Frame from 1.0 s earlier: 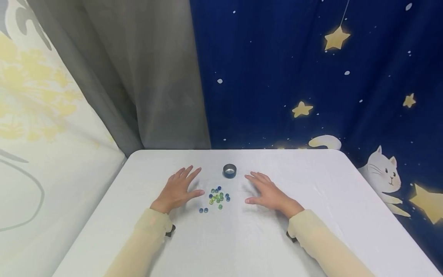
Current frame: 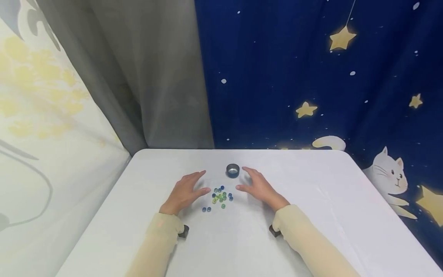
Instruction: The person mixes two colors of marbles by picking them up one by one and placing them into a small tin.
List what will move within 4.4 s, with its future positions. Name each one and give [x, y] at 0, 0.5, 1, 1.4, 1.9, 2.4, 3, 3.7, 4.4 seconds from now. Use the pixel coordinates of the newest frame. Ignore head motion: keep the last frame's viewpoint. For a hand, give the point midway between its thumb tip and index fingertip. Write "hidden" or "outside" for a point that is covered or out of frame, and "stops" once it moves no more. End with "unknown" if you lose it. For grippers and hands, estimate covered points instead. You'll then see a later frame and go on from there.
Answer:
small round dark metal tin: [233, 171] [233, 171] [233, 171] [233, 171] [233, 170] [233, 171] [233, 170] [236, 173] [238, 178]
blue glass marble: [204, 209] [204, 209] [204, 209] [204, 209] [204, 209] [204, 209] [203, 208] [202, 206] [204, 199]
left hand: [203, 181] [202, 188] [204, 197] [204, 205] [203, 208] [201, 210] [201, 209] [199, 208] [200, 202]

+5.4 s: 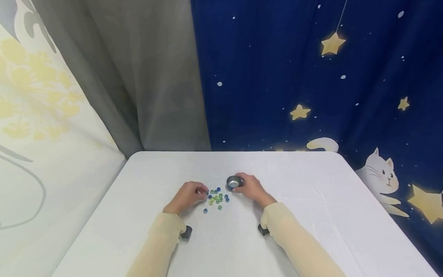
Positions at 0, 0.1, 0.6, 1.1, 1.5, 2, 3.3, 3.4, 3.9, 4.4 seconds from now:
blue glass marble: [207, 193] [208, 192] [212, 189] [217, 185] [220, 184] [225, 184] [228, 184] [229, 187] hidden hidden
left hand: [203, 195] [204, 195] [208, 191] [212, 187] [216, 186] [221, 186] [223, 187] [223, 187] [222, 186] [218, 186]

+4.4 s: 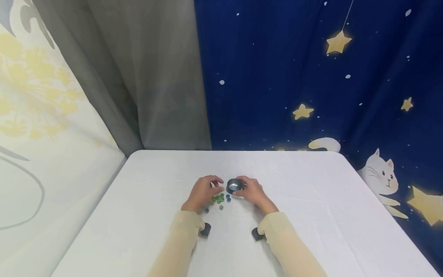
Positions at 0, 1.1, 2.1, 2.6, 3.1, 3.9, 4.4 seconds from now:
blue glass marble: [207, 210] [207, 210] hidden hidden hidden [207, 210] [211, 199]
left hand: [219, 186] [208, 199] [206, 206] [205, 206] [205, 205] [202, 212] [208, 200]

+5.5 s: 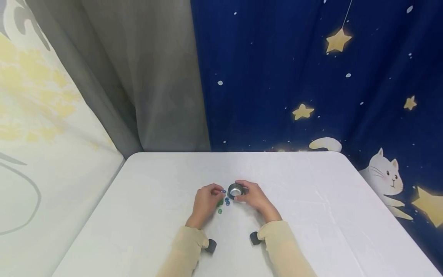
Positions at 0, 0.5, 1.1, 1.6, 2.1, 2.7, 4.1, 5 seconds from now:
blue glass marble: [224, 192] [227, 192] [228, 192] [230, 194] [234, 195] hidden hidden hidden
yellow-green glass marble: [211, 205] [211, 205] [211, 205] [211, 205] [211, 205] [211, 205] [211, 204] [223, 195]
left hand: [219, 193] [223, 194] [224, 194] [225, 196] [222, 195] [205, 203] [207, 207] [218, 197]

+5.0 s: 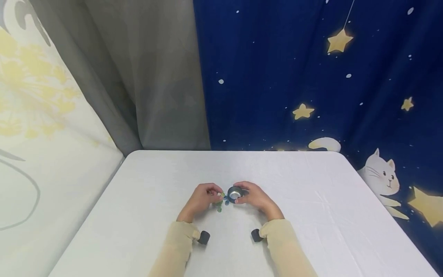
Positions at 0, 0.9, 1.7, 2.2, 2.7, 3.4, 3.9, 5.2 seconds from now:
yellow-green glass marble: [223, 195] [230, 193] [234, 195] hidden hidden hidden hidden hidden
left hand: [218, 196] [227, 195] [227, 197] [221, 194] [207, 190] [207, 197] [207, 199] [210, 194]

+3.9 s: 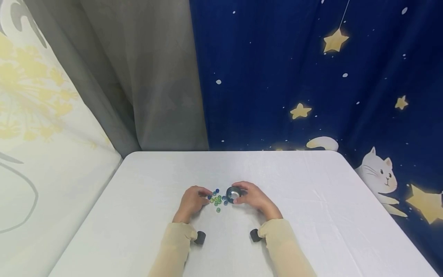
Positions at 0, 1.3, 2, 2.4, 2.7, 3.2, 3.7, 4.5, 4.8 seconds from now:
dark blue glass marble: [209, 197] [213, 193] [223, 193] [227, 192] [229, 193] [231, 194] stops
left hand: [206, 199] [208, 194] [219, 194] [222, 194] [225, 195] stops

